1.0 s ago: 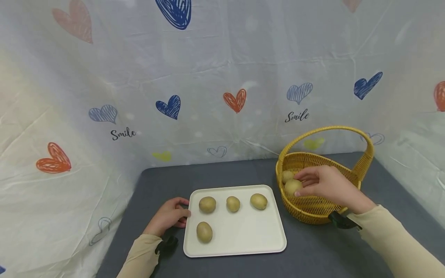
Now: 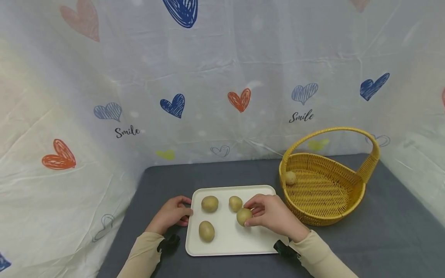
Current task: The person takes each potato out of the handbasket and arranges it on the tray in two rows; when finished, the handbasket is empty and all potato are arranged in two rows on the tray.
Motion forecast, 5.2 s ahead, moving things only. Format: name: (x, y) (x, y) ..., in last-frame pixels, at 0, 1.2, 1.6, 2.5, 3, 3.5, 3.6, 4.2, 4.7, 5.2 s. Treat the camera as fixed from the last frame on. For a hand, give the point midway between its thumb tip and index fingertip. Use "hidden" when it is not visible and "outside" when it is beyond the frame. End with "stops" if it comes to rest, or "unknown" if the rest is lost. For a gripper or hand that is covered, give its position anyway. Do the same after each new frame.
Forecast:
small yellow-brown potato: (244, 217) (238, 227) stops
right hand: (243, 217) (235, 228) (235, 228) (234, 228) (238, 224) (281, 197) (290, 189) (293, 175) (289, 176) (288, 177)

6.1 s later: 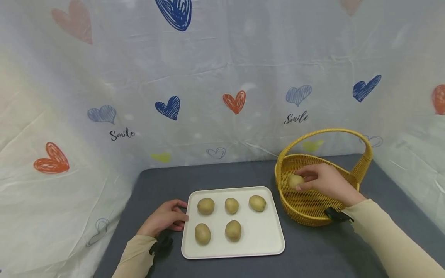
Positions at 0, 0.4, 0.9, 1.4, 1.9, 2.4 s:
small yellow-brown potato: (296, 182) (287, 200) (265, 218) (260, 225) (260, 226) hidden
right hand: (293, 182) (284, 199) (262, 218) (256, 226) (256, 228) unknown

